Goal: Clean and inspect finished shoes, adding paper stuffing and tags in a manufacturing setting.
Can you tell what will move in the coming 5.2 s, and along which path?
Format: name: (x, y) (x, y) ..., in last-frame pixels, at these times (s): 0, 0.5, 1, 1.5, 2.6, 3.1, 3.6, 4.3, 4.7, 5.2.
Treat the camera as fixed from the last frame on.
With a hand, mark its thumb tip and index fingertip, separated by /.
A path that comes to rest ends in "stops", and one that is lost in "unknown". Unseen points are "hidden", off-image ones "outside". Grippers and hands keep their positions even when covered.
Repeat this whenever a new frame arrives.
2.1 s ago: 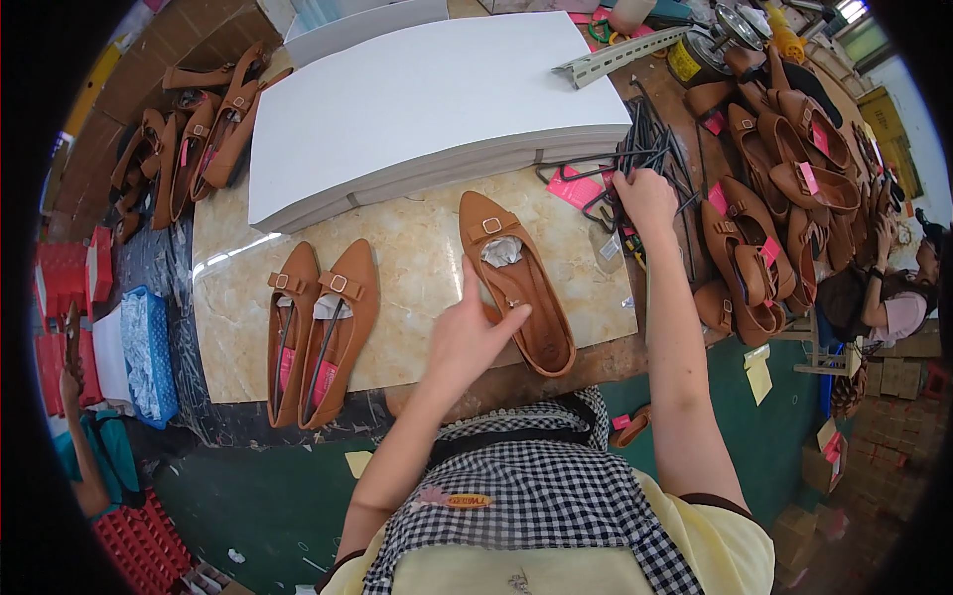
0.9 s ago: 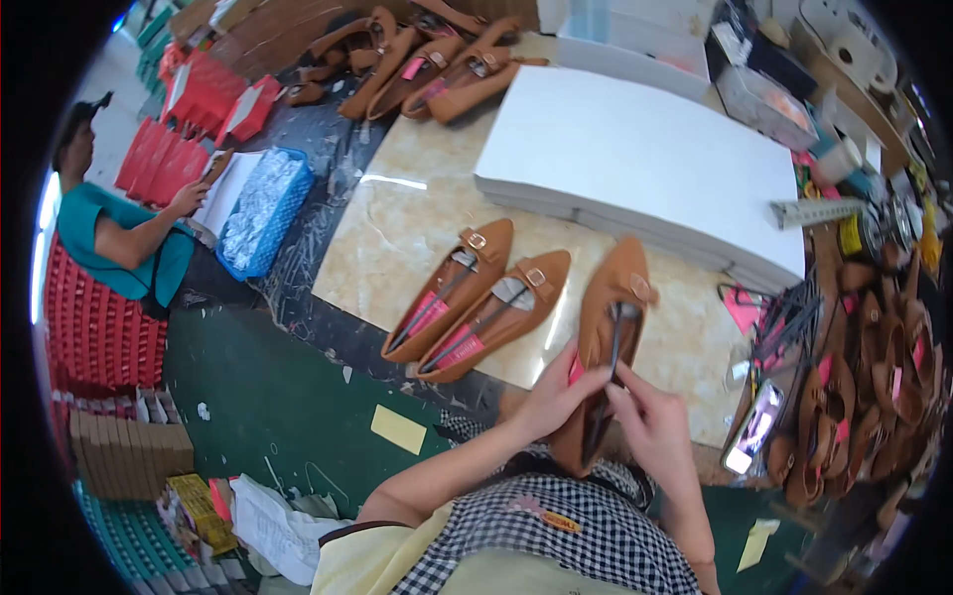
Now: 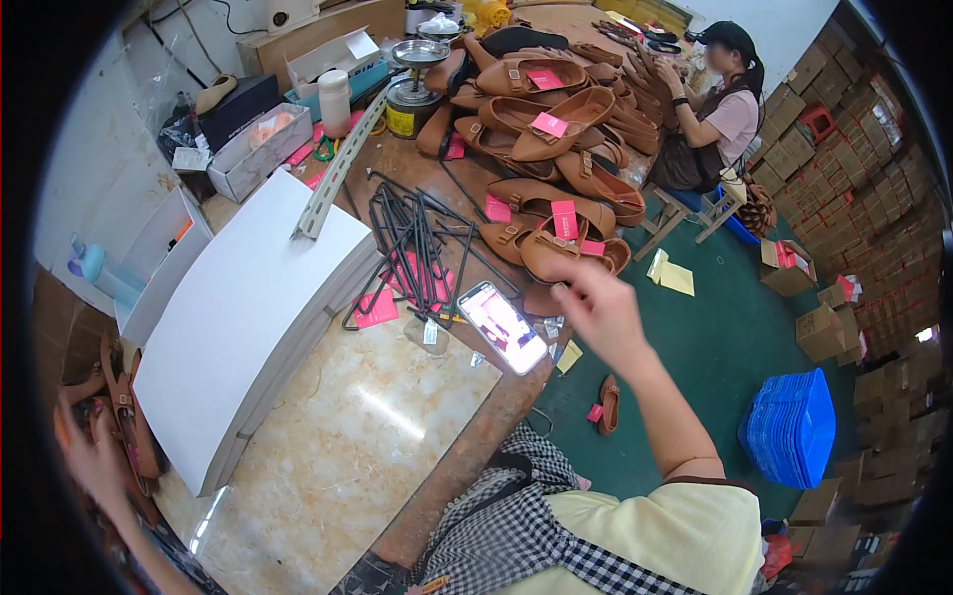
brown flat shoe with pink tag: (563, 259) (405, 314) (334, 509) (343, 496) (307, 494) stops
brown flat shoe with pink tag: (529, 239) (529, 239) (591, 294) (459, 364) (357, 453) stops
brown flat shoe with pink tag: hidden (600, 234) (606, 269) (508, 336) (336, 375) (336, 375) (380, 412) (379, 398) stops
white stuffing paper: hidden hidden hidden hidden (406, 426) (395, 382) (366, 413) (353, 390) stops
white stuffing paper: hidden hidden hidden hidden hidden hidden (251, 321) (244, 311) (394, 495) (340, 417)
left hand: (112, 403)/(88, 375) (423, 316)/(401, 283) (298, 505)/(312, 495) (314, 503)/(326, 493) (372, 462)/(362, 453) (374, 412)/(359, 391) (487, 464)/(451, 443) (237, 343)/(220, 321) (382, 510)/(371, 498) (396, 476)/(371, 458)
right hand: (556, 305)/(552, 275) (550, 278)/(525, 244) (594, 281)/(588, 278) (508, 352)/(496, 342) (385, 393)/(364, 401) (396, 430)/(368, 376) (378, 411)/(361, 392) (402, 425)/(383, 378) (356, 458)/(337, 458) (355, 443)/(337, 423)

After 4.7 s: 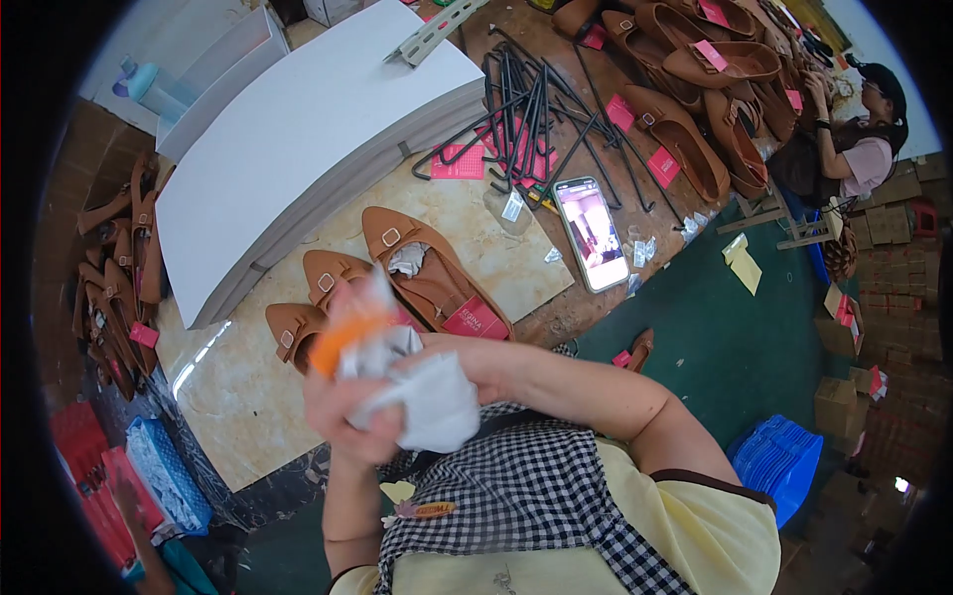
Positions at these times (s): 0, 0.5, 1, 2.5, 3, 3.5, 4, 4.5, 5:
brown flat shoe with pink tag: (298, 339) (298, 339) (298, 339) (298, 339) (341, 358) (337, 355) (307, 333) (294, 299) (294, 308)
brown flat shoe with pink tag: (340, 283) (379, 327) (378, 317) (378, 300) stops
white stuffing paper: (410, 384) (378, 271) (355, 301) (353, 280) stops
white stuffing paper: (305, 137) (305, 137) (305, 137) (318, 428) (328, 383) (336, 350) (295, 314) (281, 274) (289, 288)
black plastic support stick: hidden hidden hidden hidden hidden hidden (553, 107) (347, 200) (301, 296)
left hand: (389, 399)/(381, 380) (417, 358)/(395, 327) (462, 392)/(436, 366) (261, 371)/(275, 326) (447, 401)/(402, 380) (434, 398)/(393, 375) (289, 375)/(335, 333) (261, 355)/(316, 300) (273, 360)/(311, 312)
right hand: (380, 328)/(357, 319) (385, 307)/(372, 277) (357, 305)/(348, 271) (351, 435)/(287, 431) (335, 354)/(307, 345) (323, 339)/(303, 305) (529, 124)/(541, 128) (405, 243)/(394, 214) (336, 339)/(327, 317)

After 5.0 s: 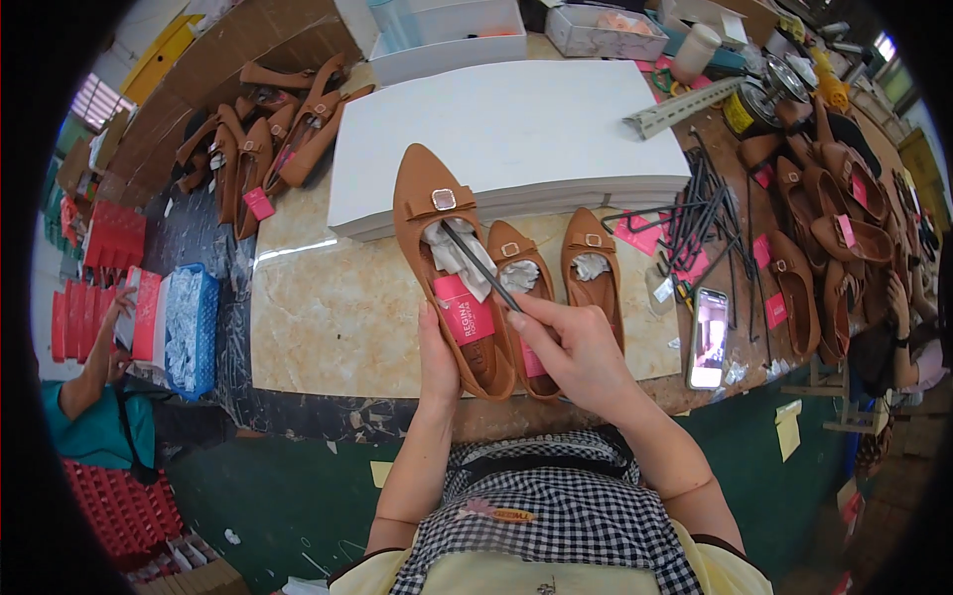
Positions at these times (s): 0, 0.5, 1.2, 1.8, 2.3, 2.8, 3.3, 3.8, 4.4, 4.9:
brown flat shoe with pink tag: (451, 272) (440, 311) (388, 334) stops
brown flat shoe with pink tag: (524, 297) (524, 297) (497, 327) (482, 293) (467, 301) (470, 308) (445, 341) stops
brown flat shoe with pink tag: (593, 283) (593, 283) (593, 283) (593, 283) (593, 283) (593, 283) (600, 302) (525, 297) (495, 293) (513, 296)
white stuffing paper: (590, 266) (590, 266) (590, 266) (590, 266) (590, 266) (590, 266) (593, 263) (516, 251) (481, 250) (507, 262)
white stuffing paper: (518, 277) (518, 277) (502, 280) (477, 249) (454, 255) (462, 266) (456, 278) stops
white stuffing paper: (459, 253) (439, 274) (396, 328) stops
black plastic support stick: (481, 266) (435, 307) (366, 349) stops
black plastic support stick: hidden hidden (676, 224) (512, 306) (488, 296) (479, 334) (436, 340) stops
black plastic support stick: hidden hidden hidden hidden hidden hidden (671, 222) (589, 309) (531, 334) (538, 303)
black plastic support stick: hidden hidden (644, 191) (566, 211) stops
left hand: (414, 303)/(465, 284) (405, 317)/(452, 308) (451, 324)/(511, 331) (438, 306)/(492, 306) (424, 323)/(473, 302) (443, 324)/(479, 328) (574, 323)/(561, 288) (476, 316)/(520, 308) (450, 309)/(490, 300) (497, 330)/(499, 302)
right hand: (517, 318)/(508, 296) (576, 297)/(572, 287) (690, 243)/(697, 232) (554, 372)/(544, 342) (531, 349)/(524, 325) (515, 377)/(509, 348) (676, 226)/(673, 214) (590, 362)/(570, 323) (563, 406)/(557, 353) (558, 359)/(550, 335)

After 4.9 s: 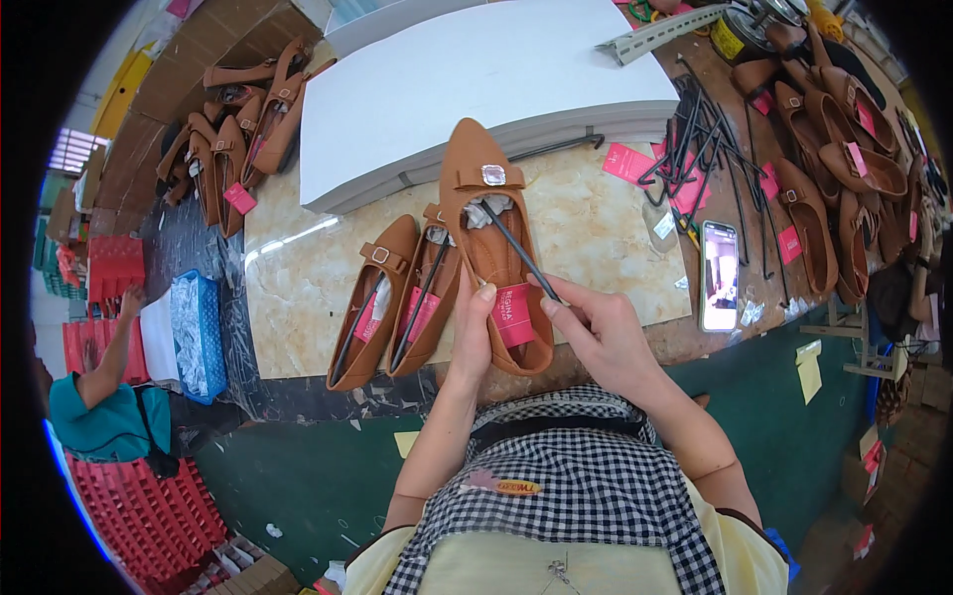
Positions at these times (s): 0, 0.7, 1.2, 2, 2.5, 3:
brown flat shoe with pink tag: (372, 303) (372, 303) (308, 277) hidden hidden hidden
brown flat shoe with pink tag: (426, 295) (426, 295) (354, 254) hidden hidden hidden
brown flat shoe with pink tag: (496, 247) (467, 285) (384, 310) hidden hidden hidden
brown flat shoe with pink tag: (862, 168) (862, 168) (862, 168) (865, 148) (833, 198) (837, 211)
brown flat shoe with pink tag: (859, 109) (859, 109) (859, 109) (859, 109) (859, 109) (824, 88)
black plastic support stick: (520, 251) (463, 320) hidden hidden hidden hidden
left hand: (484, 285)/(487, 255) (448, 328)/(435, 291) (337, 339)/(325, 334) (667, 225)/(689, 184) (740, 206)/(748, 185) (785, 153)/(773, 129)
right hand: (548, 311)/(539, 285) (561, 328)/(553, 289) (555, 316)/(550, 303) (875, 173)/(877, 156) (836, 193)/(839, 179) (848, 125)/(851, 120)

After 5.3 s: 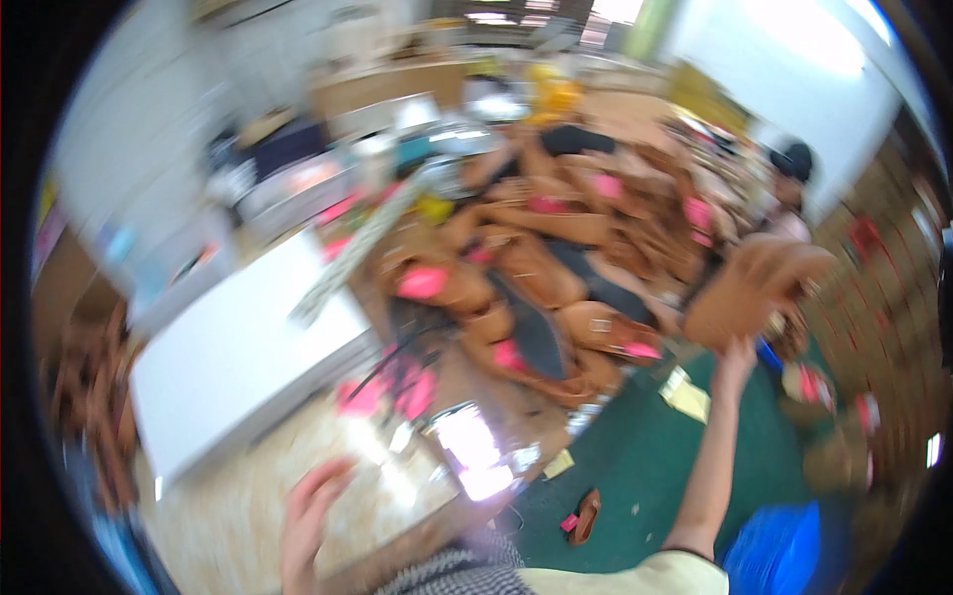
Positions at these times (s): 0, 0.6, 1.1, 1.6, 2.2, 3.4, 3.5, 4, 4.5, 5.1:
brown buckled flat shoe: (737, 295) (271, 546) (291, 527) (262, 524) stops
brown buckled flat shoe: (759, 280) (279, 527) (257, 512) (257, 512) (257, 512) (257, 512) (257, 512) (257, 512) (271, 502) (270, 509)
brown buckled flat shoe: (782, 269) (297, 504) (363, 488) (293, 496) stops
white stuffing paper: hidden (248, 337) (248, 337) (234, 352) (362, 508) (314, 467) stops
white stuffing paper: hidden hidden hidden hidden (214, 386) (207, 387) (262, 456) (272, 521) (278, 493) (274, 486)
white stuffing paper: hidden hidden hidden hidden hidden hidden (197, 396) (197, 396) (197, 396) (207, 380)
left hand: (341, 482)/(344, 455) (266, 554)/(277, 544) (284, 528)/(238, 508) (245, 383)/(235, 371) (312, 494)/(305, 465) (256, 404)/(244, 385) (304, 464)/(299, 454) (257, 491)/(262, 467) (370, 548)/(362, 550) (226, 372)/(211, 346)
right hand: (729, 338)/(729, 327) (353, 520)/(333, 484) (407, 497)/(404, 487) (395, 482)/(393, 442) (354, 526)/(316, 482) (372, 483)/(362, 444) (362, 473)/(358, 442) (308, 526)/(272, 474) (300, 498)/(279, 473) (343, 500)/(322, 465)

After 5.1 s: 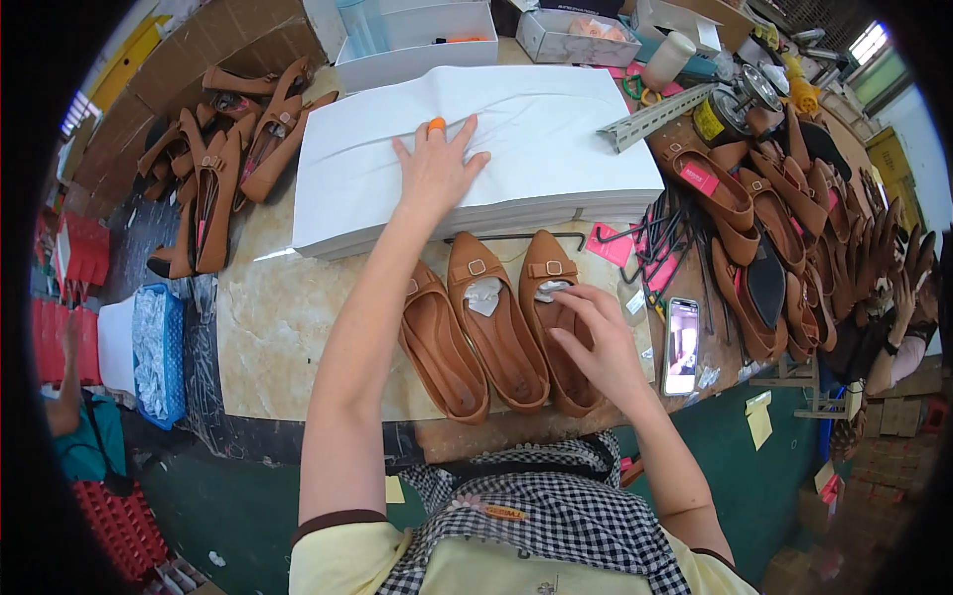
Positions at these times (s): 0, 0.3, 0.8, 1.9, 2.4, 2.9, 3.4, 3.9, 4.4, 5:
brown buckled flat shoe: (439, 342) (439, 342) (439, 342) (431, 338) (429, 302) (431, 294) (432, 328) (357, 349) stops
brown buckled flat shoe: (497, 321) (497, 321) (497, 321) (497, 321) (497, 321) (497, 321) (497, 321) (497, 321) (505, 349) (488, 337)
white stuffing paper: (482, 296) (482, 296) (482, 296) (482, 296) (482, 296) (482, 296) (482, 296) (482, 296) (494, 314) (499, 287)
white stuffing paper: (462, 146) (579, 325) (461, 308) (413, 309) (414, 266) (419, 268) (408, 292) (352, 314) stops
black plastic support stick: (514, 235) (514, 235) (514, 235) (517, 239) (640, 267) (470, 308) (447, 302) (389, 343) (342, 377) (342, 377)
black plastic support stick: hidden hidden hidden hidden hidden hidden hidden (664, 238) (578, 240) (519, 328)
left hand: (480, 150)/(472, 117) (576, 374)/(577, 359) (413, 336)/(434, 314) (410, 368)/(390, 339) (399, 333)/(435, 313) (386, 342)/(426, 310) (397, 371)/(430, 331) (375, 334)/(335, 310) (447, 351)/(487, 334) (446, 346)/(484, 331)
right hand: (555, 341)/(560, 294) (599, 310)/(571, 306) (452, 332)/(432, 303) (578, 247)/(577, 240) (670, 307)/(669, 288) (513, 382)/(507, 351) (469, 348)/(471, 320) (665, 237)/(677, 255) (602, 311)/(609, 298) (559, 387)/(553, 353)

